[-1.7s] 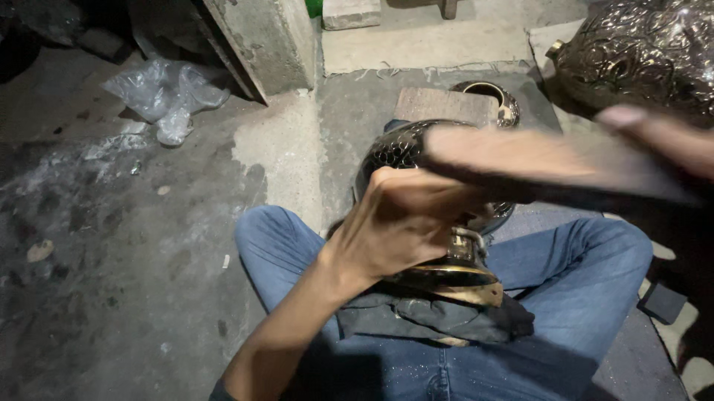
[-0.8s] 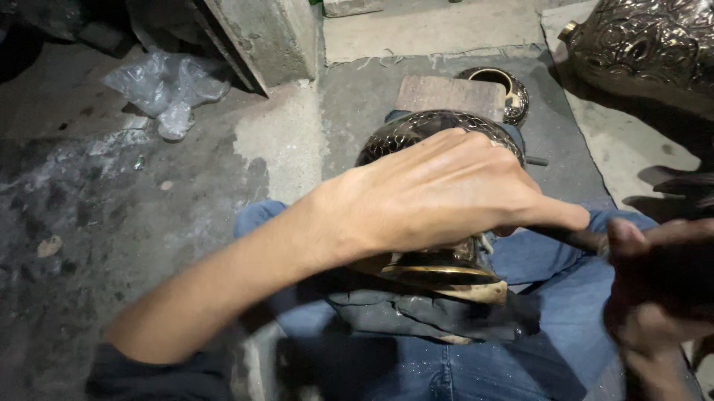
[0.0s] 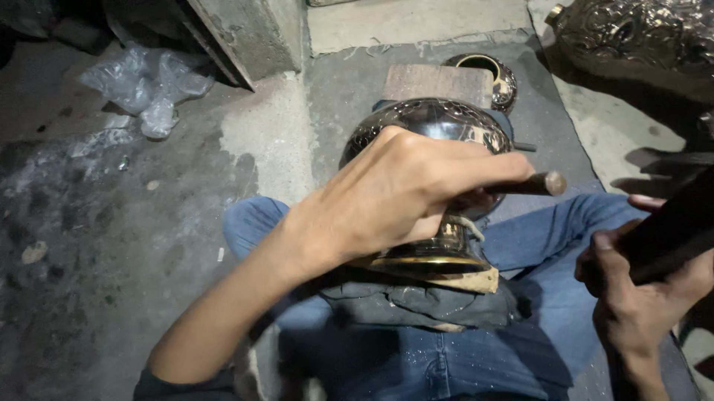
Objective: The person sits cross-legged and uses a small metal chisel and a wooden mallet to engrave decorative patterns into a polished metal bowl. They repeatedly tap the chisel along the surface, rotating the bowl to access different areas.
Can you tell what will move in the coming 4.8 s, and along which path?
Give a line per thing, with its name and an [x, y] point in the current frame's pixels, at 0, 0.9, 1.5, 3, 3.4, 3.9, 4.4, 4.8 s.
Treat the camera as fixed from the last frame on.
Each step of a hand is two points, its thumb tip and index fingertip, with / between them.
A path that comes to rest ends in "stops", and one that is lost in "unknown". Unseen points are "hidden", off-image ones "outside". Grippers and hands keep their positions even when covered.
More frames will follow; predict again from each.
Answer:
small metal chisel: [527, 185] hidden hidden hidden hidden [506, 189] [525, 204] [543, 230]
flat wooden mallet: [667, 234] [540, 178] [458, 211] [553, 171] [554, 173] [665, 131] [658, 249] [638, 256]
left hand: [469, 182]/[535, 174] [440, 192]/[462, 201] [425, 218]/[436, 200] [445, 200]/[472, 194] [437, 194]/[467, 199] [466, 200]/[504, 178] [478, 179]/[530, 190] [490, 209]/[553, 209]
right hand: [597, 234]/[638, 206] [631, 199]/[618, 135] [550, 187]/[421, 138] [604, 193]/[624, 146] [614, 191]/[613, 142] [609, 195]/[620, 159] [600, 213]/[621, 192] [573, 234]/[595, 232]

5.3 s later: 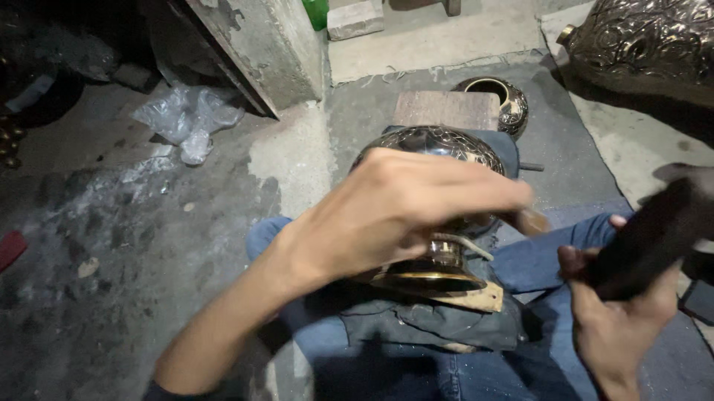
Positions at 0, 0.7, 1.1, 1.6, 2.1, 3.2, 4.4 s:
small metal chisel: [520, 218] [517, 208] [495, 224] [489, 213] [500, 213] [514, 213] [514, 225]
flat wooden mallet: [653, 239] outside outside [672, 178] hidden [702, 226] hidden
left hand: [487, 210]/[534, 205] [464, 212]/[512, 197] [456, 227]/[488, 209] [451, 226]/[481, 203] [453, 230]/[485, 201] [454, 218]/[506, 202] [454, 226]/[501, 212]
right hand: [561, 257]/[609, 236] [632, 247]/[678, 192] [634, 237]/[677, 178] [630, 236]/[665, 175] [626, 237]/[661, 174] [660, 265]/[644, 221] [658, 264]/[652, 207]

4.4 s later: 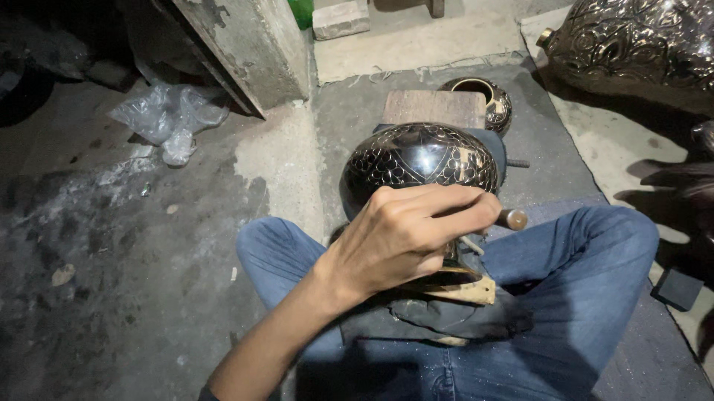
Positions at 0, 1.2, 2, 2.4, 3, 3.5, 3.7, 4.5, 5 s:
small metal chisel: [505, 218] [401, 152] [476, 147] [485, 158] [489, 161] [499, 180] [494, 179] [519, 229] [476, 180]
flat wooden mallet: hidden [667, 230] [618, 134] [590, 79] [572, 117] [619, 127] [619, 149] [619, 226] [659, 200]
left hand: [447, 221]/[493, 206] [430, 162]/[438, 141] [455, 166]/[478, 130] [451, 179]/[483, 149] [430, 189]/[479, 167] [441, 189]/[471, 180] [451, 200]/[484, 167] [462, 194]/[532, 202] [447, 198]/[467, 171]
right hand: [635, 254]/[629, 200] [621, 258]/[638, 232] [594, 212]/[613, 198] [594, 209]/[612, 191] [594, 205]/[617, 180] [604, 204]/[631, 174] [602, 208]/[629, 177] [595, 226]/[635, 192] [593, 211]/[638, 171]

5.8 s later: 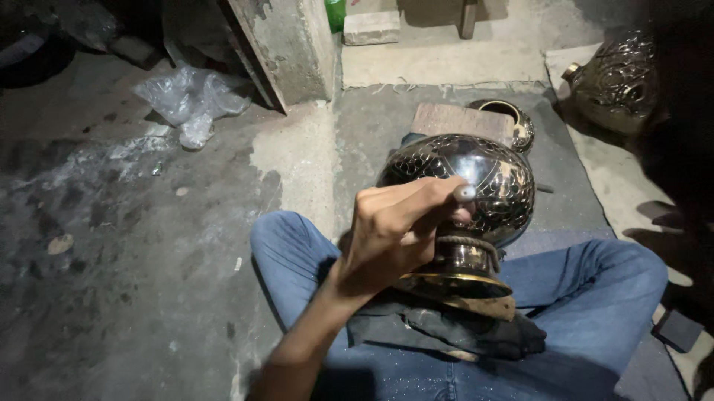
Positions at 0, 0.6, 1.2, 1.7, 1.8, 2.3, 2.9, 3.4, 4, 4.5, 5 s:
small metal chisel: [462, 196] hidden hidden [518, 228] [527, 233] [536, 263] [523, 219] [525, 223] hidden hidden hidden
flat wooden mallet: [686, 111] [517, 161] [587, 177] [636, 221] [678, 226] [627, 284] [671, 216] [598, 201] [504, 181] [505, 191] [593, 200]
left hand: [458, 203]/[470, 180] [443, 205]/[459, 210] [458, 217]/[475, 195] [486, 234]/[507, 216] [482, 230]/[512, 216] [480, 229]/[536, 238] [467, 211]/[517, 209] [480, 213]/[514, 208] [439, 230]/[460, 221] [445, 238]/[448, 227] [442, 221]/[473, 214]
right hand: [574, 180]/[575, 109] [571, 153]/[536, 88] [599, 204]/[614, 139] [613, 227]/[653, 171] [614, 233]/[656, 181] [603, 244]/[660, 205] [610, 236]/[647, 181] [622, 230]/[642, 162] [595, 178]/[535, 107] [588, 182]/[524, 134] [592, 193]/[580, 131]

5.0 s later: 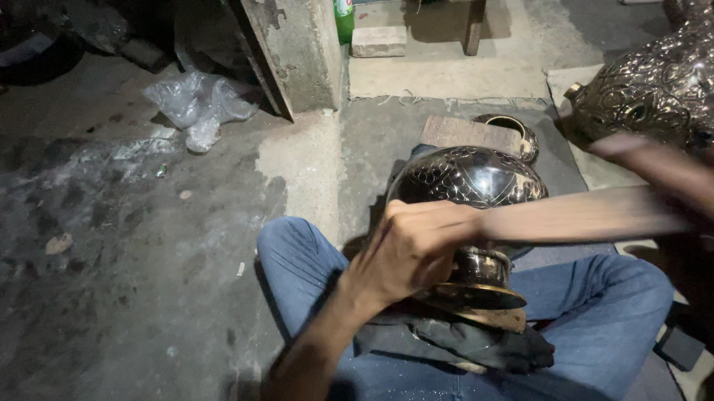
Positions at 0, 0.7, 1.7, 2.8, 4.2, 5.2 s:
flat wooden mallet: [602, 215] [670, 193] [441, 208] [485, 204] [460, 234] [485, 240]
left hand: [453, 231]/[485, 225] [469, 236]/[485, 206] [421, 249]/[424, 232] [426, 228]/[435, 220] [418, 233]/[421, 217] [391, 255]/[393, 237]
right hand: [601, 208]/[590, 147] [616, 225]/[614, 162] [555, 173]/[458, 139] [591, 175]/[531, 118] [589, 181]/[506, 143] [571, 215]/[509, 150]

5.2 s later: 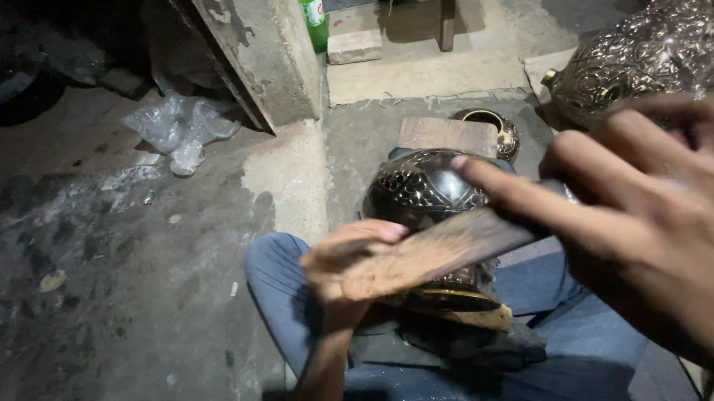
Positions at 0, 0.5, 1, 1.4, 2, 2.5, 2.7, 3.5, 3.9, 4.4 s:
small metal chisel: hidden [277, 304] [315, 308] [309, 307] [343, 264] [515, 198] [523, 199] [494, 208] [481, 212] [478, 218]
flat wooden mallet: [463, 242] [581, 300] [560, 283] [554, 280] [563, 278] [636, 240] [663, 236] [580, 194] [620, 142] [607, 173]
left hand: [375, 264]/[375, 246] [293, 306]/[283, 292] [329, 311]/[321, 299] [328, 307]/[310, 296] [377, 277]/[368, 257] [484, 216]/[515, 180] [482, 204]/[524, 179] [467, 224]/[477, 208] [469, 219]/[486, 208] [464, 230]/[480, 210]
right hand: [547, 208]/[475, 150] [540, 318]/[563, 300] [527, 302]/[550, 296] [524, 304]/[553, 295] [535, 304]/[557, 304] [584, 266]/[604, 254] [603, 250]/[611, 227] [579, 203]/[582, 157] [584, 207]/[586, 150] [586, 199]/[578, 123]

